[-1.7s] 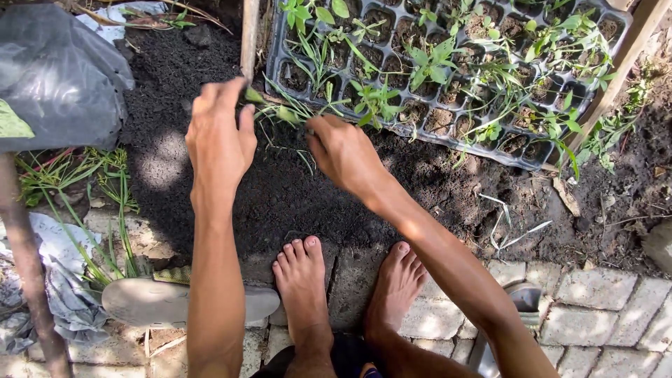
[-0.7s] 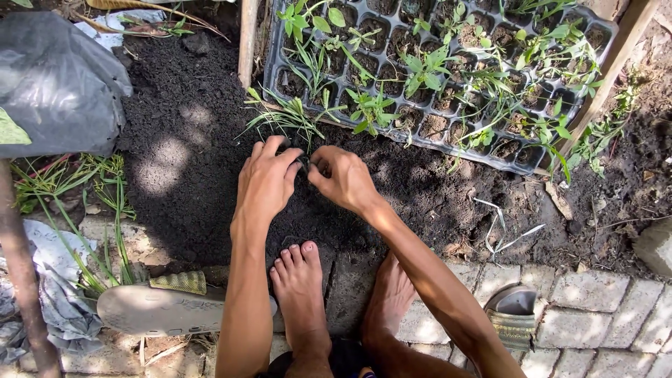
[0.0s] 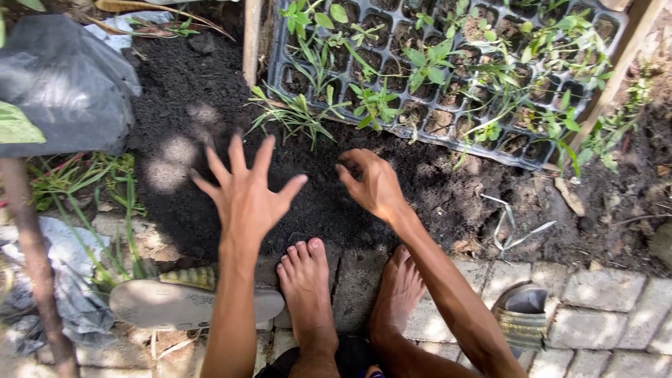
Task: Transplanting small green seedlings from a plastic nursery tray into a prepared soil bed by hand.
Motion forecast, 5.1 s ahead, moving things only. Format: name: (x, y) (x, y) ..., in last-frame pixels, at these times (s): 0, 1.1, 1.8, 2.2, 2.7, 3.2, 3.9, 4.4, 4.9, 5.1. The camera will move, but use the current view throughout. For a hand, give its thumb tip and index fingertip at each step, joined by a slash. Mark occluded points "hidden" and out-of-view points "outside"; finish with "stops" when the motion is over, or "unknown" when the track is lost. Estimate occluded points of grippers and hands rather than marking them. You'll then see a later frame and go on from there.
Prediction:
thin grassy seedling tuft: (304, 121) (341, 142) (432, 180) (440, 181) (443, 178) (440, 179) (437, 184) (448, 178) stops
small yellow-green leafy seedling: hidden hidden (337, 138) (337, 138) (337, 138) (337, 138) (337, 138) (337, 138) (322, 139) (346, 151)
left hand: (299, 183)/(272, 141) (263, 194)/(241, 166) (294, 198)/(289, 185) (433, 205)/(421, 166) (422, 204)/(426, 170) (419, 204)/(420, 167) (426, 194)/(435, 186) (279, 194)/(232, 166) (284, 181)/(261, 158) (263, 174)/(253, 162)
right hand: (340, 171)/(340, 161) (355, 165)/(354, 159) (425, 196)/(424, 198) (424, 199)/(426, 195) (431, 195)/(432, 187) (433, 193)/(435, 187) (438, 194)/(441, 187) (366, 169)/(369, 161) (336, 151)/(337, 133) (359, 158)/(361, 143)

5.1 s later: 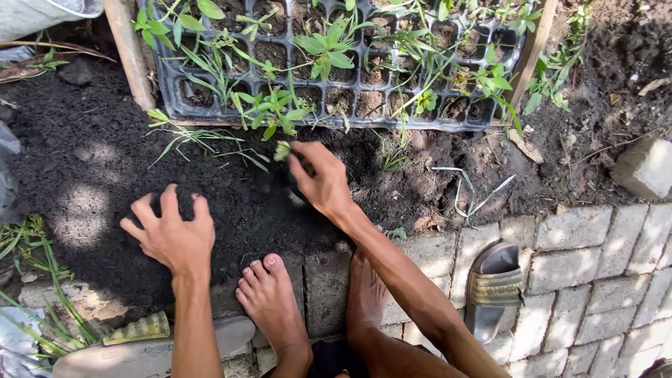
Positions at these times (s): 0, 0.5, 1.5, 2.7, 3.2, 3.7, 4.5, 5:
small yellow-green leafy seedling: (281, 151) (360, 173) (357, 170) (376, 169) stops
pale thin-bladed seedling: (252, 158) (252, 158) (252, 158) (306, 188) (317, 175) (331, 172) (318, 169) (320, 163)
left hand: (194, 197)/(178, 188) (279, 182)/(274, 181) (353, 183)/(359, 160) (199, 195)/(185, 183) (321, 185)/(314, 165) (312, 179)/(306, 147) (325, 189)/(334, 152) (326, 186)/(335, 157)
right hand: (292, 160)/(290, 144) (361, 179)/(358, 165) (357, 173)/(359, 161) (334, 185)/(320, 180) (330, 183)/(325, 171) (330, 183)/(330, 172) stops

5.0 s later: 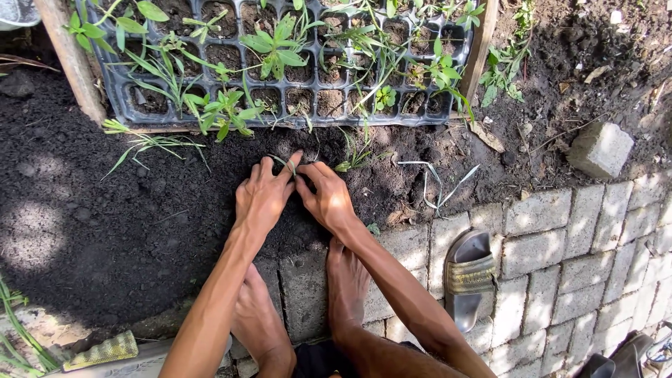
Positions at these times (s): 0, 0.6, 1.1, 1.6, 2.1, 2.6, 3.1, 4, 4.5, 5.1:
seedling with light green leaf tips: (116, 127) (107, 125) (182, 136) (230, 180) (234, 174) (230, 172) (233, 189) stops
left hand: (293, 186)/(299, 157) (194, 237)/(97, 221) (200, 184)/(159, 172) (197, 210)/(180, 188) (241, 220)/(226, 181) (239, 205)/(222, 178) (246, 196)/(241, 180) (242, 201)/(232, 178) (255, 198)/(251, 183) (195, 189)/(177, 172)
right hand: (295, 179)/(294, 171) (145, 156)/(148, 138) (197, 169)/(197, 139) (241, 184)/(235, 173) (247, 187)/(241, 173) (253, 192)/(246, 169) (252, 189)/(241, 176) (277, 218)/(267, 180) (268, 216)/(270, 179) (261, 214)/(257, 180)

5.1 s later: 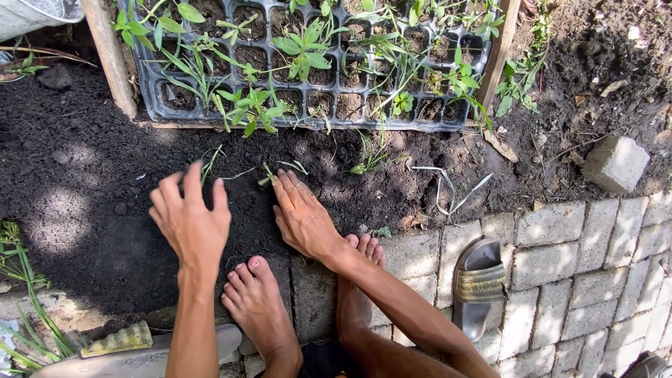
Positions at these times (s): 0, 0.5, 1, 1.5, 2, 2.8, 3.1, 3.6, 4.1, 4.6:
seedling with light green leaf tips: (268, 176) (268, 176) (268, 176) (268, 176) (268, 176) (268, 176) (262, 187) (253, 154) (267, 164) (267, 164)
long grass-like seedling: (208, 166) (219, 152) (186, 119) stops
left hand: (217, 182)/(202, 165) (206, 157)/(212, 149) (240, 211)/(208, 181) (251, 208)/(227, 182) (268, 231)/(223, 185) (256, 219)/(229, 184) (258, 181)/(274, 145) (235, 225)/(189, 180) (265, 204)/(234, 174) (150, 140)/(108, 112)
right hand: (277, 209)/(275, 177) (280, 194)/(273, 183) (280, 201)/(273, 187) (284, 203)/(280, 190) (295, 201)/(299, 191) (269, 190)/(268, 171) (274, 194)/(269, 175) (264, 193)/(257, 164) (269, 200)/(262, 171) (270, 206)/(264, 178)

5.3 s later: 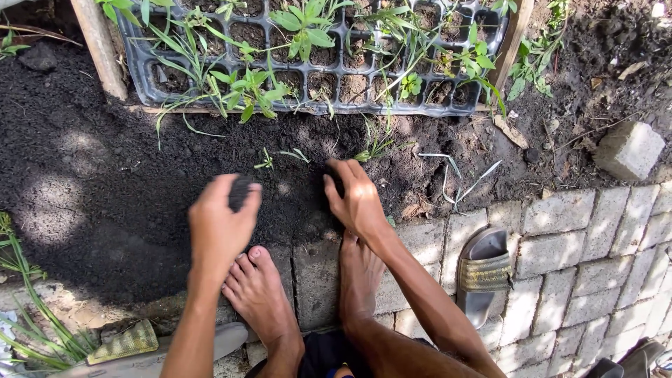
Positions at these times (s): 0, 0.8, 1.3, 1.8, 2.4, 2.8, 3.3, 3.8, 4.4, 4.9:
seedling with light green leaf tips: (266, 161) (266, 161) (266, 161) (274, 167) (270, 170) (273, 175) (171, 152) stops
left hand: (258, 189)/(248, 183) (258, 190)/(251, 169) (253, 208)/(249, 185) (274, 194)/(272, 176) (274, 204)/(266, 184) (272, 213)/(264, 186) (218, 221)/(206, 209) (207, 175)/(202, 166) (245, 165)/(242, 147) (288, 203)/(284, 182)
right hand: (324, 178)/(324, 162) (319, 175)/(317, 150) (308, 185)/(307, 164) (280, 174)/(271, 163) (271, 173)/(270, 164) (270, 174)/(269, 168) (205, 194)/(187, 175) (292, 171)/(297, 161) (308, 164)/(306, 155) (316, 164)/(315, 159)

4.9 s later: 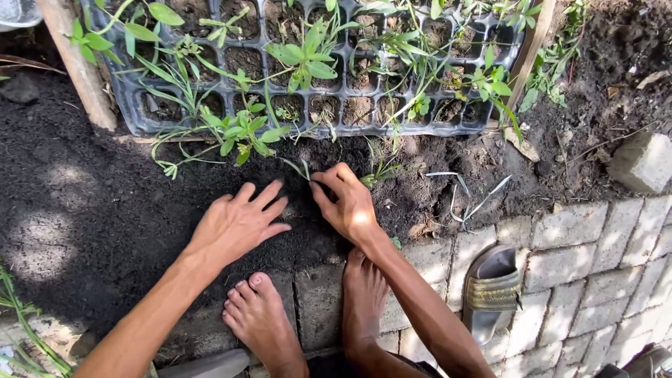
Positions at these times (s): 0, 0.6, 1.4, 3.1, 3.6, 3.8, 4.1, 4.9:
pale thin-bladed seedling: (300, 170) (310, 173) (139, 185) hidden hidden hidden hidden hidden
small pale green sprout: hidden hidden hidden (360, 174) (370, 173) (376, 175) (351, 175) (187, 158)
left hand: (284, 225)/(280, 202) (310, 222)/(302, 195) (216, 235)/(213, 247) (325, 205)/(329, 190) (309, 180)/(328, 174) (316, 211)/(318, 196) (215, 240)/(211, 225) (297, 218)/(302, 207)
right hand: (312, 185)/(312, 179) (308, 190)/(308, 182) (187, 196)/(167, 168) (346, 177)/(353, 182) (356, 174)/(359, 172) (363, 176)/(363, 174) (340, 182)/(342, 182) (310, 194)/(314, 183)

